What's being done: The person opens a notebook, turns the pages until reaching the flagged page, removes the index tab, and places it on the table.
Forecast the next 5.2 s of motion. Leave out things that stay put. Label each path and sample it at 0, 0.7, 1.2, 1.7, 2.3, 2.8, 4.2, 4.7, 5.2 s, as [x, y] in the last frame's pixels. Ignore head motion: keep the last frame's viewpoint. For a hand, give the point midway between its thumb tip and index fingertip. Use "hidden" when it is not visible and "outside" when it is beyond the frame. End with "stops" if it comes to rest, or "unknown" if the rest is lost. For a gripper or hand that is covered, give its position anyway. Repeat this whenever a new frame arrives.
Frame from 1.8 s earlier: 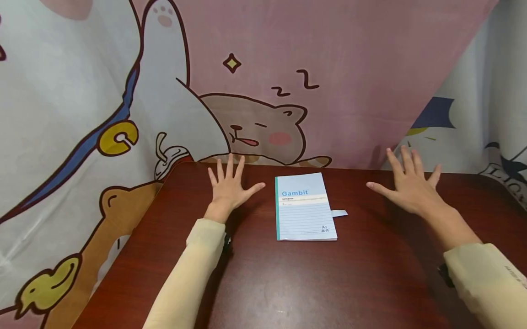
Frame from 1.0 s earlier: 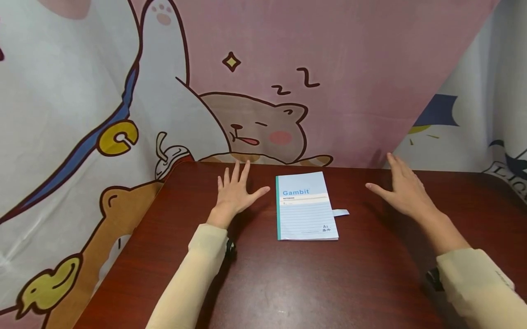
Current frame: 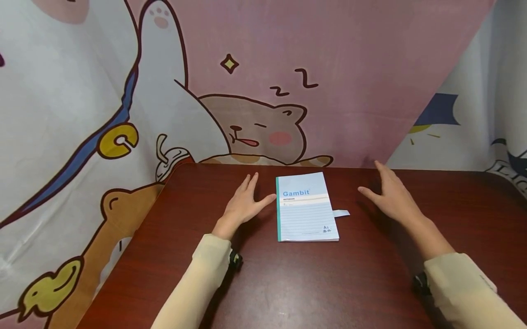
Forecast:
right hand: [373, 174] [366, 179] [361, 182] [356, 185] [350, 188] [346, 190] [336, 201] stops

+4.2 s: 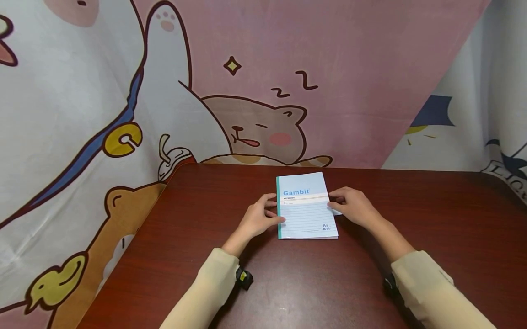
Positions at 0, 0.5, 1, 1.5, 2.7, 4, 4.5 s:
left hand: [287, 207] [288, 207] [291, 206] [294, 206] [296, 215] [297, 219] [291, 215]
right hand: [335, 199] [335, 202] [337, 198] [339, 192] [321, 178] [306, 170] [311, 172]

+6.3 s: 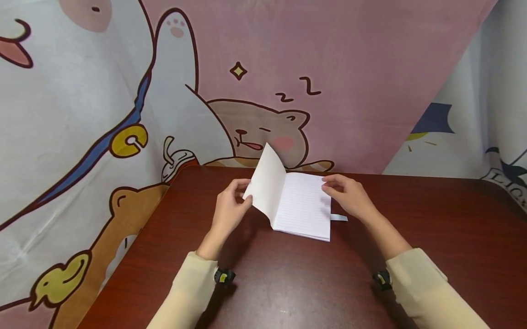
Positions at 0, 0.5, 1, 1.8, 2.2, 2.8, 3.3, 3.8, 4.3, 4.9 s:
left hand: [256, 189] [249, 192] [244, 202] [244, 214] [244, 215] [243, 210] [246, 202] [247, 206] [251, 210] [253, 212]
right hand: [329, 184] [337, 185] [342, 185] [344, 186] [345, 187] [344, 186] [344, 185] [346, 185] [346, 187] [344, 194]

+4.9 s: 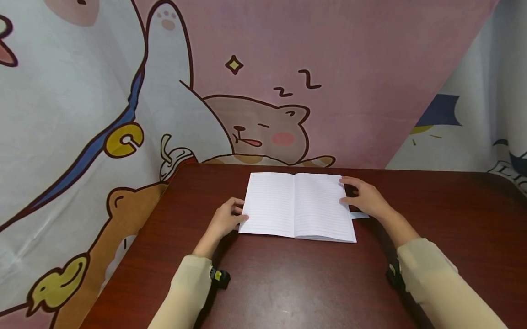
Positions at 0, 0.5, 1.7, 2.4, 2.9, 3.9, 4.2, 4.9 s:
right hand: [346, 191] [347, 192] [346, 190] [349, 183] [346, 184] [331, 191] [328, 194] [321, 196]

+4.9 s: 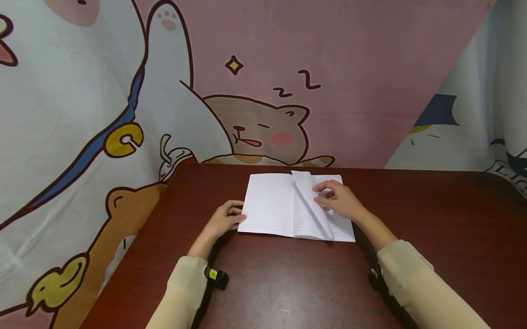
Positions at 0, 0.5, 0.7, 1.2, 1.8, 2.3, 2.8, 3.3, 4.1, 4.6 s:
right hand: [320, 196] [318, 196] [317, 196] [310, 197] [306, 197] [297, 200] [291, 201] [288, 203] stops

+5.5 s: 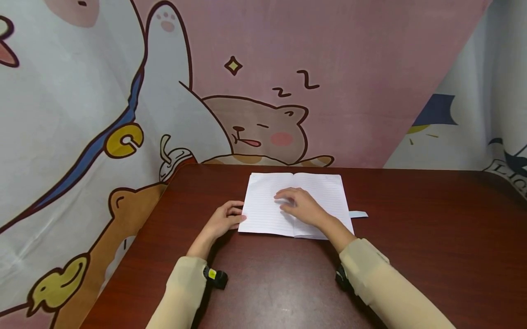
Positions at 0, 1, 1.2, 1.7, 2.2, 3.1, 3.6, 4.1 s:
right hand: [283, 203] [292, 194] [295, 192] [300, 186] [306, 183] [317, 179] [324, 178] [330, 176]

